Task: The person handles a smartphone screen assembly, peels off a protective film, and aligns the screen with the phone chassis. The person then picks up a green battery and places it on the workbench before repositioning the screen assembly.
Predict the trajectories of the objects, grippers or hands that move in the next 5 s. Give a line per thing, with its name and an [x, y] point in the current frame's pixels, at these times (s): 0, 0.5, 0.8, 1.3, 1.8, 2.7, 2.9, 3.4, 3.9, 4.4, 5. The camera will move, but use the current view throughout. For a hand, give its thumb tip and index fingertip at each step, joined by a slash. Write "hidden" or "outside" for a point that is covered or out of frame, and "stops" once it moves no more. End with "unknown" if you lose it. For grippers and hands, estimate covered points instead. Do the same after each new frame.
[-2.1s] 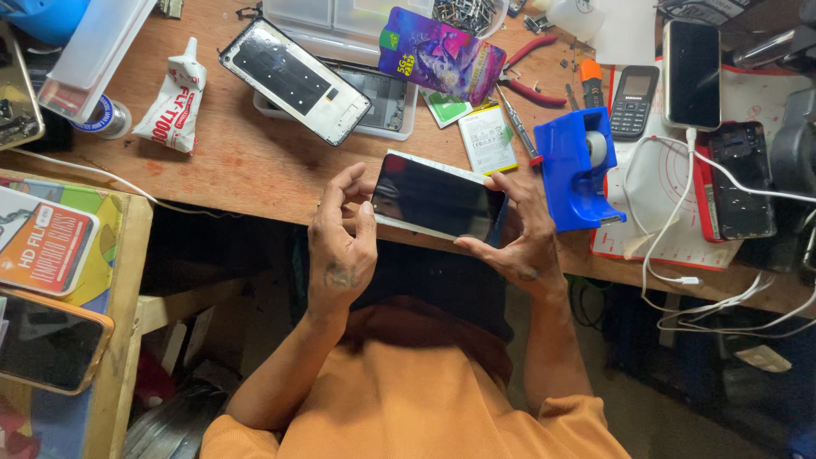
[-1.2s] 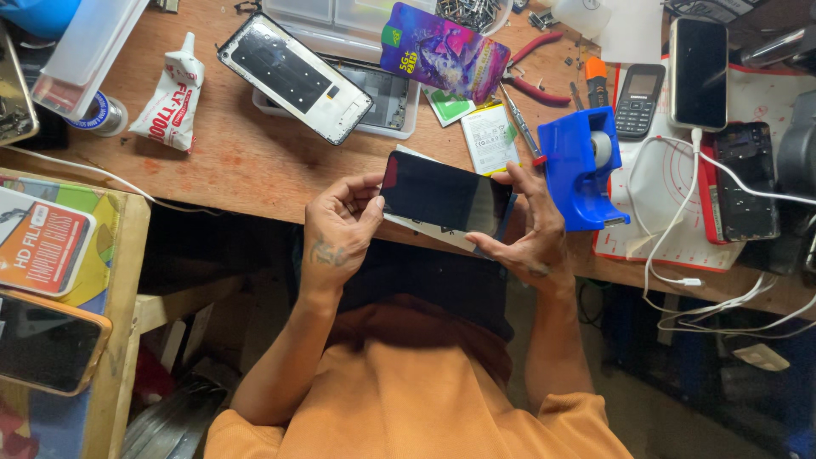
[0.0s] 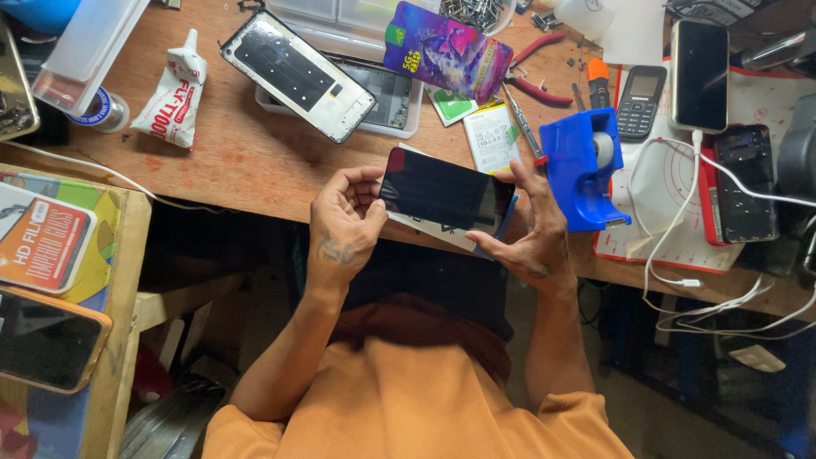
black smartphone screen assembly: [446, 193] [448, 192] [448, 193] [448, 196] [446, 197] [447, 194] [448, 193] [442, 188] [442, 165] [454, 158] [466, 161]
flat white and blue screen box: [445, 212] [446, 212] [446, 212] [446, 214] [447, 212] [444, 214] [446, 216] [449, 222] [462, 194] stops
left hand: [384, 201]/[383, 171] [386, 202]/[382, 170] [383, 199]/[382, 173] [383, 191]/[382, 173] [372, 188]/[396, 176] [398, 199]/[399, 171] [390, 192]/[407, 188] [391, 187]/[400, 171] [394, 192]/[392, 169] [431, 215]/[409, 165] [424, 205]/[417, 183]
right hand: [468, 235]/[517, 162] [470, 234]/[519, 161] [469, 235]/[519, 163] [468, 237]/[518, 163] [471, 241]/[517, 156] [473, 237]/[519, 151] [472, 239]/[516, 152] [472, 239]/[525, 154] [506, 225]/[502, 220] [457, 210]/[464, 201] [462, 203]/[467, 188]

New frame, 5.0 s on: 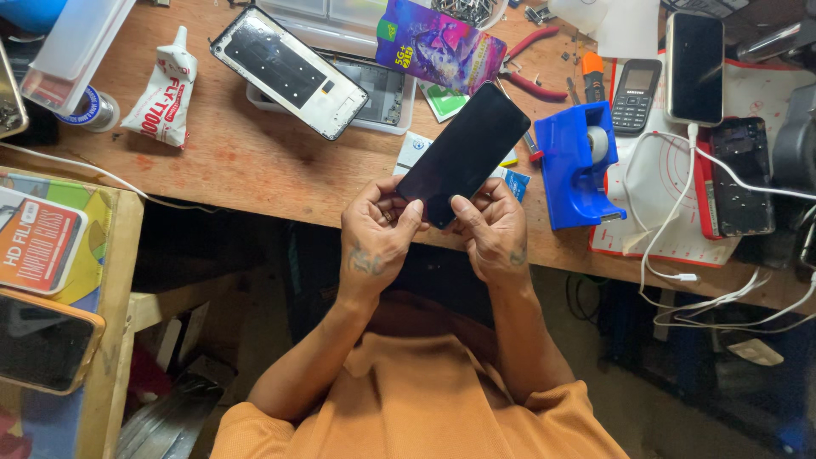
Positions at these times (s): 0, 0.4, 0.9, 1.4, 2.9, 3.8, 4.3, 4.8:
black smartphone screen assembly: [463, 156] [462, 157] [462, 157] [461, 157] [442, 149] [448, 165] [453, 158] [461, 165]
left hand: [420, 201]/[413, 179] [410, 194]/[411, 180] [400, 186]/[414, 186] [396, 196]/[418, 181] [429, 198]/[429, 194] [436, 215]/[437, 208] [404, 204]/[425, 199] [413, 211]/[417, 210]
right hand: [459, 198]/[464, 183] [460, 199]/[463, 182] [459, 201]/[463, 184] [463, 200]/[467, 182] [467, 206]/[466, 198] [482, 182]/[483, 180] [472, 196]/[471, 179] [467, 206]/[472, 179]

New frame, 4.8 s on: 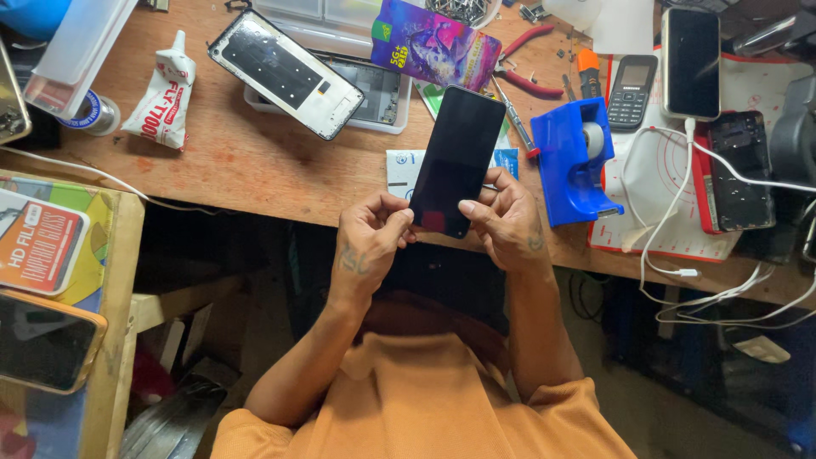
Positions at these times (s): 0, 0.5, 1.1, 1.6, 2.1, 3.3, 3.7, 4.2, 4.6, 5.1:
black smartphone screen assembly: [456, 162] [457, 168] [457, 170] [455, 174] [457, 170] [452, 177] [448, 181] [443, 186] stops
left hand: [410, 209]/[414, 208] [414, 196]/[421, 198] [418, 185]/[426, 185] [420, 175]/[425, 172] [418, 186]/[426, 186] [422, 169]/[424, 183] [423, 165]/[425, 172] [417, 158]/[419, 184] [401, 158]/[421, 181] [424, 185]/[423, 184]
right hand: [463, 203]/[468, 176] [461, 211]/[466, 178] [458, 218]/[466, 182] [460, 220]/[466, 185] [455, 219]/[464, 182] [455, 224]/[461, 190] [455, 226]/[461, 193] [452, 233]/[457, 197] [460, 229]/[459, 192] [462, 227]/[458, 192]

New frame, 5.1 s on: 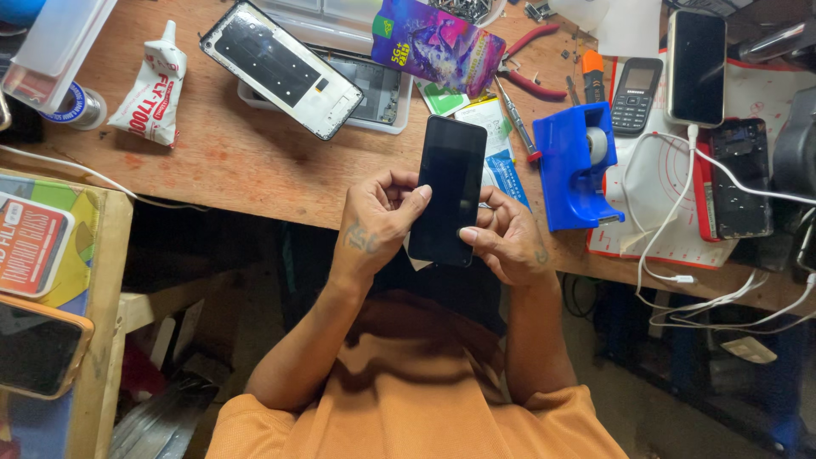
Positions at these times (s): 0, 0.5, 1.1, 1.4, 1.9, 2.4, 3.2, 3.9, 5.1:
black smartphone screen assembly: [447, 191] [445, 189] [449, 197] [455, 205] [461, 217] [460, 212] [456, 213] [434, 197] [421, 175]
left hand: [428, 188]/[426, 187] [435, 189]/[437, 195] [453, 195]/[458, 187] [461, 204]/[468, 191] [466, 219]/[471, 206] [464, 210]/[471, 207] [444, 189]/[448, 206] [414, 171]/[425, 192] [400, 158]/[407, 178]
right hand: [465, 231]/[462, 196] [474, 207]/[468, 192] [482, 186]/[479, 181] [488, 178]/[486, 174] [495, 167]/[494, 166] [501, 168]/[495, 174] [464, 213]/[463, 187] [464, 199]/[463, 191] [462, 228]/[460, 231]

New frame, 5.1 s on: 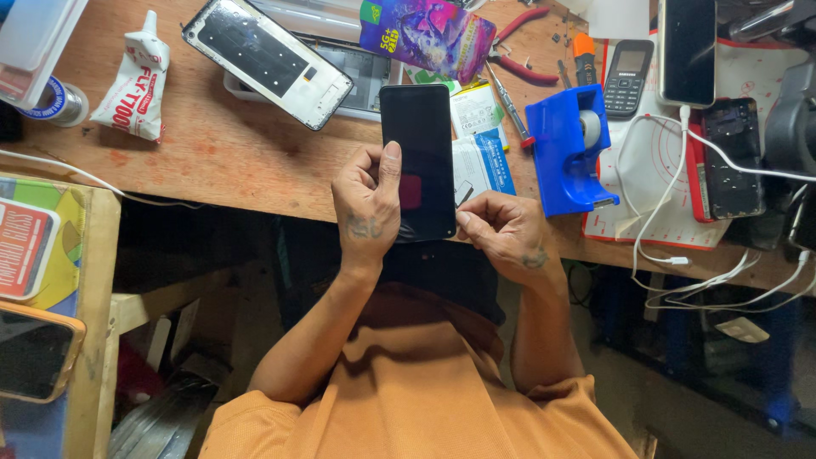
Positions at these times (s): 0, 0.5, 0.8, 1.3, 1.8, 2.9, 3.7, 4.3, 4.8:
black smartphone screen assembly: [418, 163] [420, 160] [419, 160] [414, 159] [404, 148] [404, 154] [410, 147] [411, 150] [424, 164]
left hand: [396, 145]/[404, 166] [390, 143]/[408, 166] [389, 144]/[410, 165] [385, 144]/[404, 166] [369, 135]/[387, 161] [384, 146]/[395, 159] [407, 152]/[402, 158] [411, 158]/[404, 156] [419, 172]/[419, 151]
right hand: [460, 217]/[458, 220] [462, 214]/[458, 221] [461, 214]/[456, 222] [455, 216]/[453, 222] [470, 209]/[450, 210] [474, 197]/[467, 181] [459, 204]/[454, 195] [456, 200]/[453, 198] [517, 157]/[505, 183]

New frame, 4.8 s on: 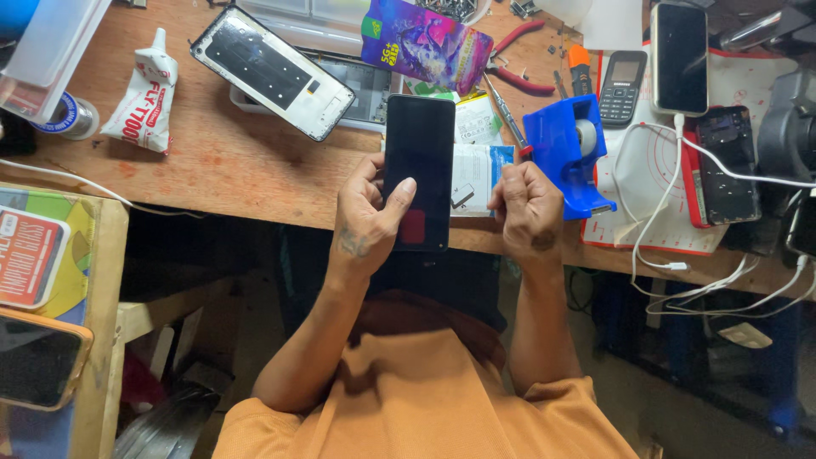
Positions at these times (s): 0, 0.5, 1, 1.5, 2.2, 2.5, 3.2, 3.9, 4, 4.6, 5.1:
black smartphone screen assembly: [417, 173] [426, 188] [430, 196] [437, 200] [418, 140] [425, 143] [421, 146] [423, 144] [424, 144] [425, 147] [420, 151]
left hand: [412, 181]/[412, 160] [412, 194]/[418, 171] [409, 191]/[424, 175] [406, 174]/[437, 162] [423, 149]/[413, 114] [432, 155]/[418, 115] [445, 161]/[422, 117] [450, 160]/[426, 114] [452, 160]/[425, 118] [457, 166]/[427, 128] [442, 165]/[423, 127]
right hand: [508, 165]/[498, 191] [494, 165]/[487, 160] [502, 135]/[502, 112] [462, 170]/[459, 143] [465, 166]/[461, 153] [471, 161]/[466, 157] [463, 159]/[458, 162] [462, 163]/[460, 160] [464, 159]/[462, 158] stops

